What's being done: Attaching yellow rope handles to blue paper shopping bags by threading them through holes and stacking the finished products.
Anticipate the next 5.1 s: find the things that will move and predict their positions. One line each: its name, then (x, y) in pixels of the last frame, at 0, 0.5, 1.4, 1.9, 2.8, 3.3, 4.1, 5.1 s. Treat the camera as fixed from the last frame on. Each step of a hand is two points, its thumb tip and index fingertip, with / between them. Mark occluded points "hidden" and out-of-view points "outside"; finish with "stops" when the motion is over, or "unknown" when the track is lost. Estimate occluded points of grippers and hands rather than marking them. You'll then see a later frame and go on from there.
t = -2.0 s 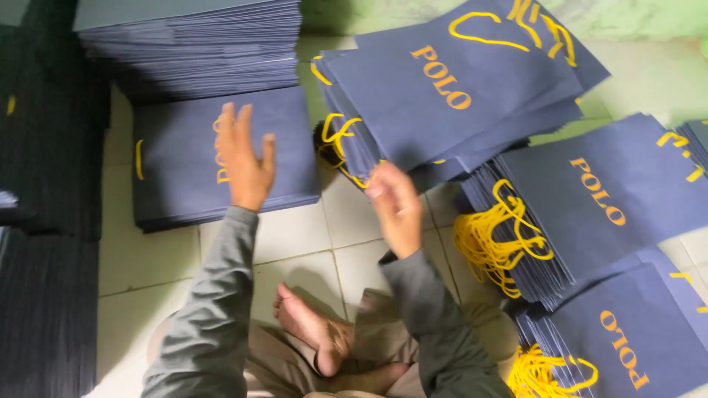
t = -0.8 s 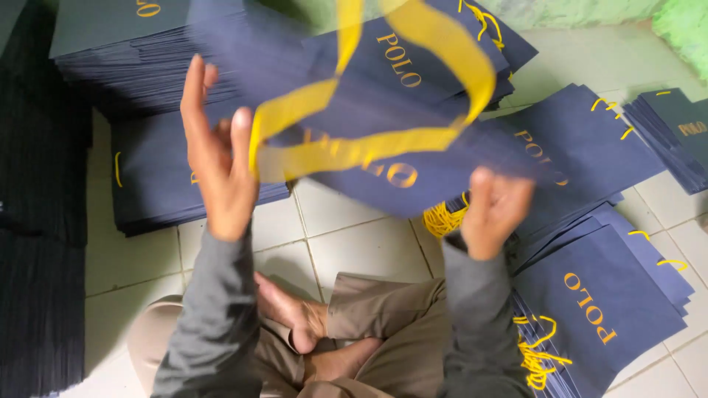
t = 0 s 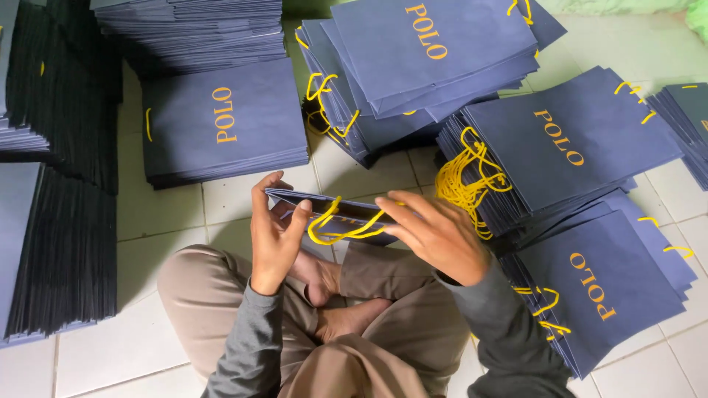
blue POLO paper bag with yellow handles: (354, 221) (356, 225) (351, 212) (358, 208) (366, 224) (371, 228) (353, 216) (209, 86)
left hand: (305, 203)/(280, 177) (302, 217)/(316, 204) (300, 214)/(309, 185) (310, 221)/(316, 183) (309, 224)/(319, 186) (308, 221)/(319, 183) (288, 194)/(281, 187) (130, 136)/(102, 121)
right hand: (390, 223)/(377, 198) (402, 180)/(407, 135) (392, 229)/(388, 229) (392, 184)/(391, 181) (411, 191)/(404, 194) (430, 179)/(431, 176) (510, 170)/(504, 154) (294, 120)/(305, 94)

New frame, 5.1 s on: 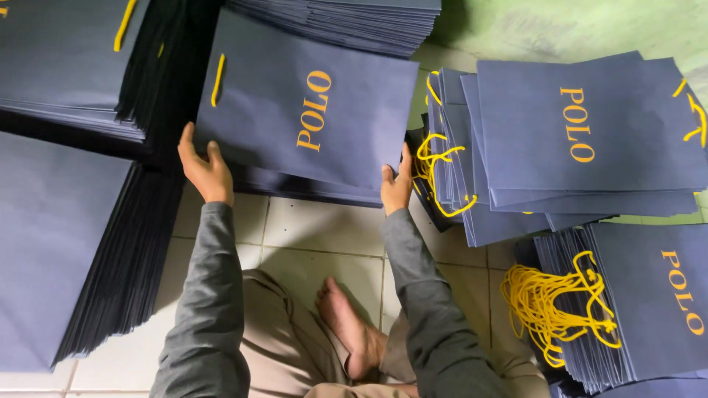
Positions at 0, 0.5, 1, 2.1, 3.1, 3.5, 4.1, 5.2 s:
blue POLO paper bag with yellow handles: (310, 108) (314, 132) stops
blue POLO paper bag with yellow handles: (581, 125) (581, 125) (581, 125) (557, 118) (467, 341) (474, 349) (493, 354) (491, 370)
left hand: (211, 145)/(189, 124) (232, 167)/(218, 154) (246, 152)/(223, 129) (468, 165)/(466, 137) (415, 293)/(389, 260) (416, 328)/(391, 306) (424, 350)/(448, 313) (418, 351)/(453, 308)
right hand: (384, 165)/(407, 142) (383, 182)/(400, 161) (391, 203)/(412, 178) (630, 167)/(638, 173) (557, 352)/(563, 361) (534, 368)/(551, 343) (449, 352)/(440, 343) (563, 350)/(562, 336)

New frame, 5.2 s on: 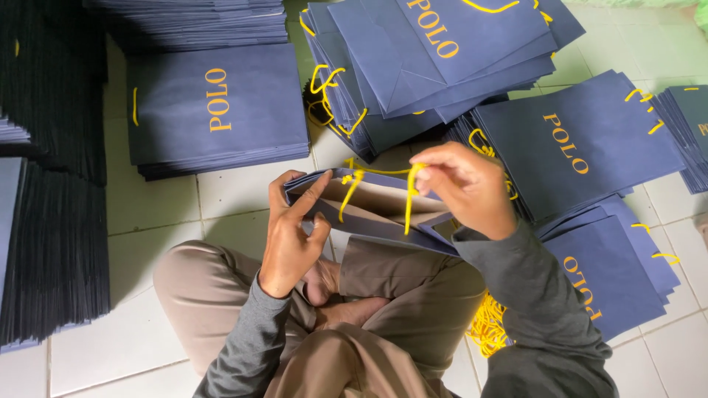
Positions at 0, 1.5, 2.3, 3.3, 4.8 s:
blue POLO paper bag with yellow handles: (374, 210) (371, 219) (374, 222) (284, 81) (219, 106)
left hand: (317, 219)/(328, 170) (316, 219)/(331, 169) (323, 218)/(338, 169) (58, 130)/(50, 123) (146, 157)/(126, 149)
right hand: (423, 174)/(417, 162) (412, 211)/(399, 212) (398, 217)/(391, 214) (411, 206)/(405, 186) (295, 133)/(312, 111)

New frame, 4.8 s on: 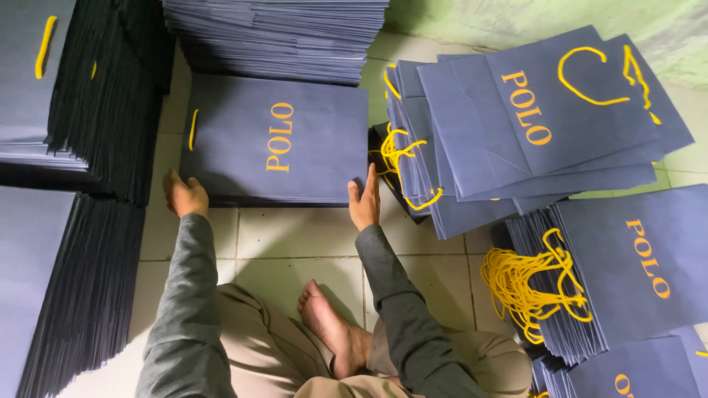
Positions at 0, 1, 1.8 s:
blue POLO paper bag with yellow handles: (277, 138) (247, 129) (247, 129)
blue POLO paper bag with yellow handles: (531, 108) (513, 99) (483, 238)
left hand: (190, 175)/(171, 164) (445, 189)/(451, 162) (442, 259)/(407, 176)
right hand: (351, 183)/(374, 163) (548, 148)/(562, 149) (595, 311)/(607, 299)

